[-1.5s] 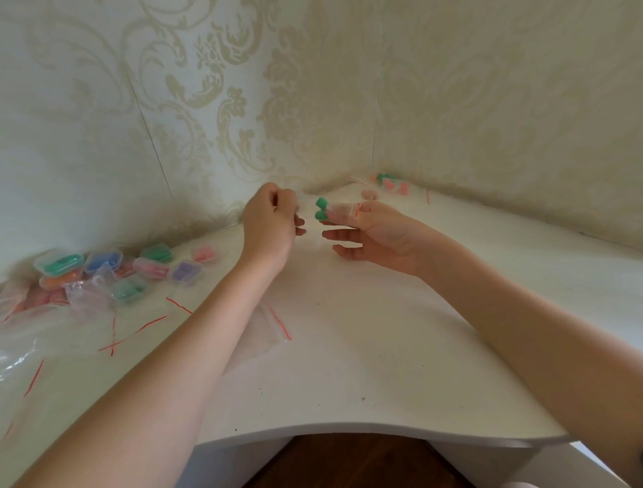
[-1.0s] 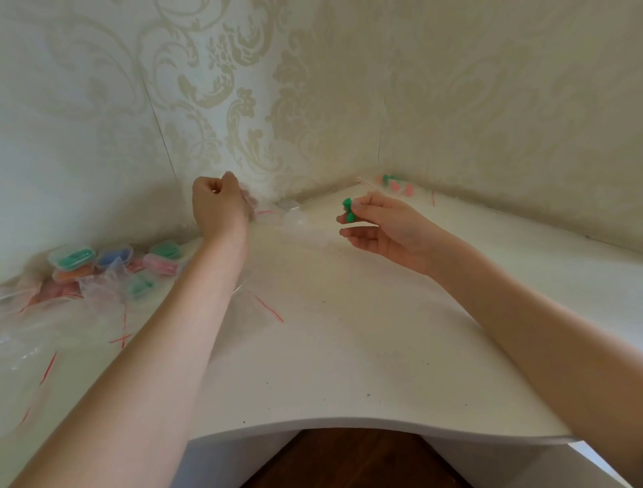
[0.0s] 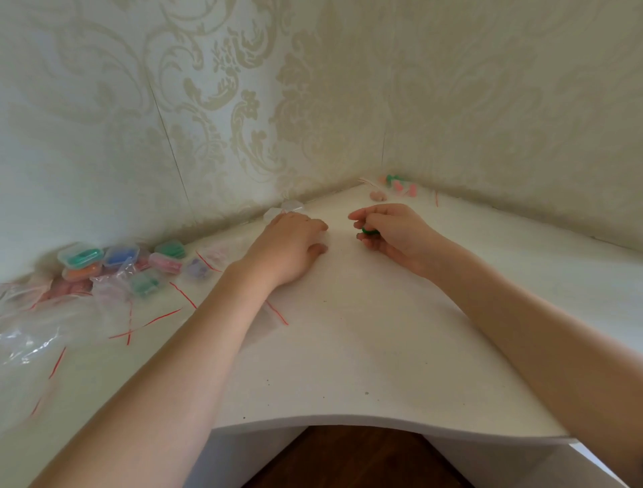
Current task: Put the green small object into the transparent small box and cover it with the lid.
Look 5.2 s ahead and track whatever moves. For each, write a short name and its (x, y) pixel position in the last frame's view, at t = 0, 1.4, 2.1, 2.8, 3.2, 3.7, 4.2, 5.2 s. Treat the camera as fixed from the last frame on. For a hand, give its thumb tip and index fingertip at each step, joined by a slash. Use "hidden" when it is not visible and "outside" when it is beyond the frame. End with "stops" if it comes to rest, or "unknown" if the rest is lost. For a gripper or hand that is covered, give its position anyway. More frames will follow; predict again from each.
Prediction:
pair of green earplugs: (369, 231) hidden (379, 210) (380, 214) (390, 212) (345, 209) (342, 216) (336, 224)
small clear lidded box: (323, 238) (338, 213) (337, 207) (337, 209) (345, 217) (341, 214) (342, 220) (338, 225)
left hand: (326, 240)/(327, 221) (349, 226)/(333, 209) (333, 192)/(339, 202) (338, 203)/(339, 212) (343, 211)/(350, 223) (337, 210)/(347, 219) (342, 224)/(353, 224) (336, 225)/(347, 222)
right hand: (367, 227)/(348, 221) (342, 204)/(346, 229) (343, 202)/(347, 204) (351, 196)/(336, 192) (385, 196)/(361, 197) (335, 219)/(335, 202) (337, 222)/(346, 214) (344, 210)/(339, 212)

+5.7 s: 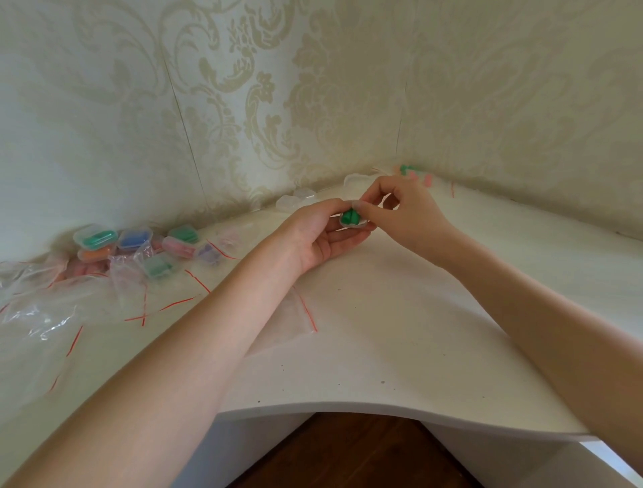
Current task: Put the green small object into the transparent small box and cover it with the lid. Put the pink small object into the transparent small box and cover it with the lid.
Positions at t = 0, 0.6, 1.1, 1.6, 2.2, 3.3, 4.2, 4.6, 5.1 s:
pair of green earplugs: (350, 217) (345, 216) (345, 212) (268, 179) (199, 202) (248, 246) stops
small clear lidded box: (353, 215) (348, 212) (346, 210) (268, 178) (199, 202) (249, 247) stops
small clear zip bag: hidden hidden hidden (396, 191) (396, 191) (396, 191) (396, 191) (396, 191) (372, 196)
bunch of empty clear zip bags: (88, 312) (88, 312) (88, 312) (88, 312) (88, 312) (26, 338) (30, 327) stops
clear zip bag with red strip: (288, 320) (288, 320) (288, 320) (288, 320) (164, 312) hidden hidden hidden hidden
left hand: (354, 210)/(362, 213) (346, 204)/(356, 211) (338, 196)/(353, 211) (260, 170)/(261, 166) (197, 187)/(190, 186) outside (183, 184)/(196, 177) (345, 208)/(337, 181) (373, 191)/(368, 203)
right hand: (351, 205)/(359, 212) (351, 212)/(352, 207) (367, 176)/(353, 176) (289, 252)/(296, 196) (197, 302)/(207, 262) outside (293, 191)/(262, 191) (425, 194)/(415, 170) (380, 195)/(371, 186)

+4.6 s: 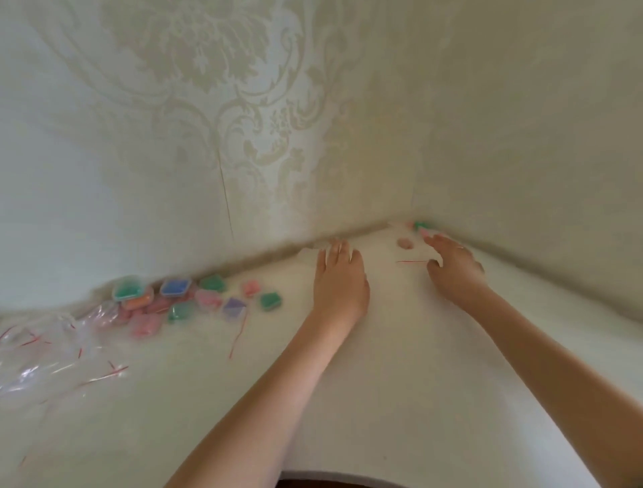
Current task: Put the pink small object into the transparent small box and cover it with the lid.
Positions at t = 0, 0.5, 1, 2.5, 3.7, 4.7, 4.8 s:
pair of pale pink earplugs: (405, 244) hidden hidden hidden (378, 261) hidden hidden
small clear zip bag: (411, 253) (385, 260) (374, 272) (398, 274) (389, 256) (290, 238) (253, 256)
left hand: (359, 270)/(354, 243) (386, 258)/(380, 268) (372, 261)/(375, 267) (389, 267)/(386, 288) (373, 252)/(370, 256) (237, 229)/(254, 217) (199, 237)/(227, 230)
right hand: (435, 258)/(427, 234) (392, 261)/(384, 250) (386, 278)/(380, 275) (411, 262)/(420, 277) (382, 273)/(371, 270) (409, 282)/(395, 288) (409, 287)/(397, 294)

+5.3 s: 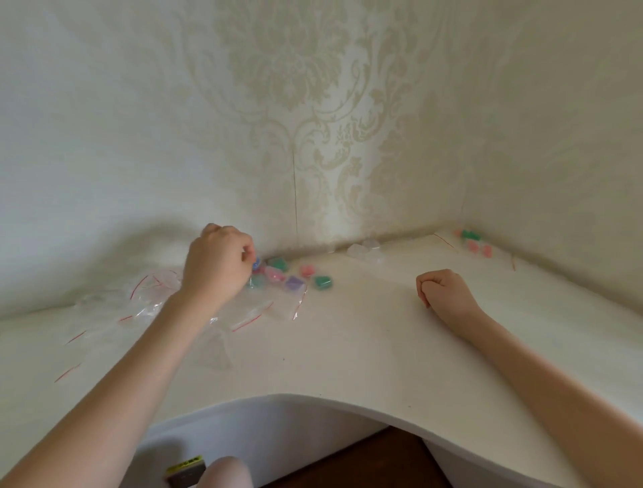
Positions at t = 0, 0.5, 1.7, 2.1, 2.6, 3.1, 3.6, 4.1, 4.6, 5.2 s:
left hand: (237, 253)/(250, 259) (377, 264)/(374, 239) (406, 265)/(402, 247) (402, 270)/(405, 240) (406, 269)/(403, 242) (411, 267)/(412, 263) (386, 256)/(391, 258) (398, 255)/(410, 258) (396, 244)/(405, 254) (396, 256)/(402, 262)
right hand: (432, 295)/(431, 303) (402, 256)/(410, 286) (403, 253)/(390, 260) (405, 242)/(409, 269) (413, 248)/(396, 265) (426, 241)/(410, 263) (406, 248)/(408, 251) (402, 253)/(394, 252) (407, 249)/(400, 242) (431, 256)/(415, 239)

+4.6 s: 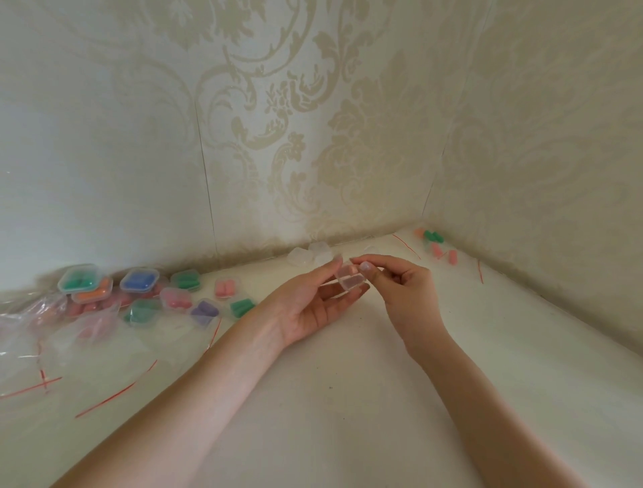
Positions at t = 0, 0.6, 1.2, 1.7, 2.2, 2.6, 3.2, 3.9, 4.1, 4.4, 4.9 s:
pair of pale pink earplugs: hidden hidden (349, 286) (348, 280) (343, 279) (277, 277) (180, 281) stops
small clear lidded box: (351, 277) (345, 277) (349, 287) (348, 280) (343, 279) (277, 277) (180, 281) stops
pair of bright pink earplugs: (445, 255) (445, 255) (445, 255) (445, 255) (445, 255) (445, 255) (445, 255) (445, 255) (445, 255) (440, 251) (379, 315)
small clear zip bag: (459, 262) (459, 262) (459, 262) (459, 262) (459, 262) (459, 262) (459, 262) (459, 262) (459, 262) (446, 256) (391, 313)
small clear lidded box: hidden hidden hidden hidden hidden hidden hidden (328, 276) (371, 280) (368, 302) (371, 321)
left hand: (348, 258)/(359, 271) (347, 272)/(356, 279) (347, 275)/(360, 282) (338, 265)/(355, 278) (342, 263)/(334, 270) (251, 302)/(256, 288) (114, 349)/(129, 341) (294, 292)/(295, 290) (365, 296)/(371, 277) (370, 300)/(367, 280) (377, 278)/(374, 284)
right hand: (361, 264)/(353, 257) (392, 272)/(373, 250) (355, 280)/(344, 275) (369, 264)/(362, 245) (335, 286)/(329, 261) (264, 280)/(264, 261) (283, 251)/(273, 235) (331, 290)/(337, 261) (370, 282)/(365, 255) (443, 266)/(443, 260) (400, 271)/(380, 285)

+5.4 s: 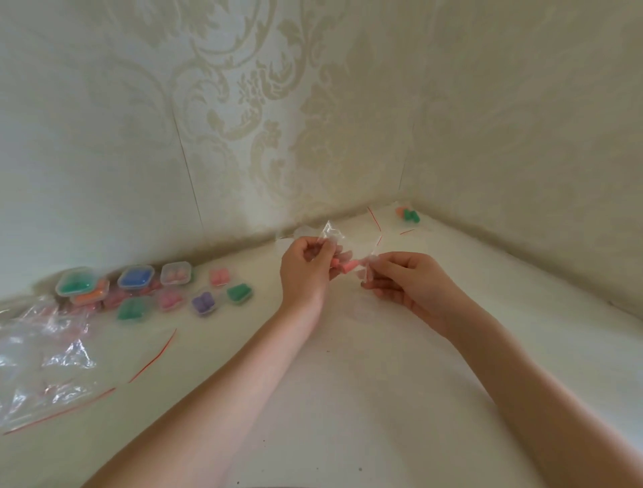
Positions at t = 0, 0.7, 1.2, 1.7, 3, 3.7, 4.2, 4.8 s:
pair of bright pink earplugs: (347, 265) (374, 262) (366, 273) hidden (357, 237) (358, 249) (365, 254) (377, 255)
small clear zip bag: (353, 252) (375, 247) (366, 260) (364, 262) (375, 239) (372, 246) (378, 257) (367, 242)
left hand: (330, 241)/(331, 243) (372, 240)/(367, 239) (364, 246)/(367, 257) (355, 253)/(355, 271) (336, 232)/(338, 242) (338, 249)/(334, 245) (363, 255)/(350, 249) (341, 252)/(335, 246)
right hand: (370, 259)/(360, 267) (381, 245)/(387, 260) (367, 259)/(367, 272) (367, 259)/(375, 273) (364, 252)/(366, 213) (381, 247)/(360, 248) (365, 253)/(350, 241) (378, 253)/(368, 253)

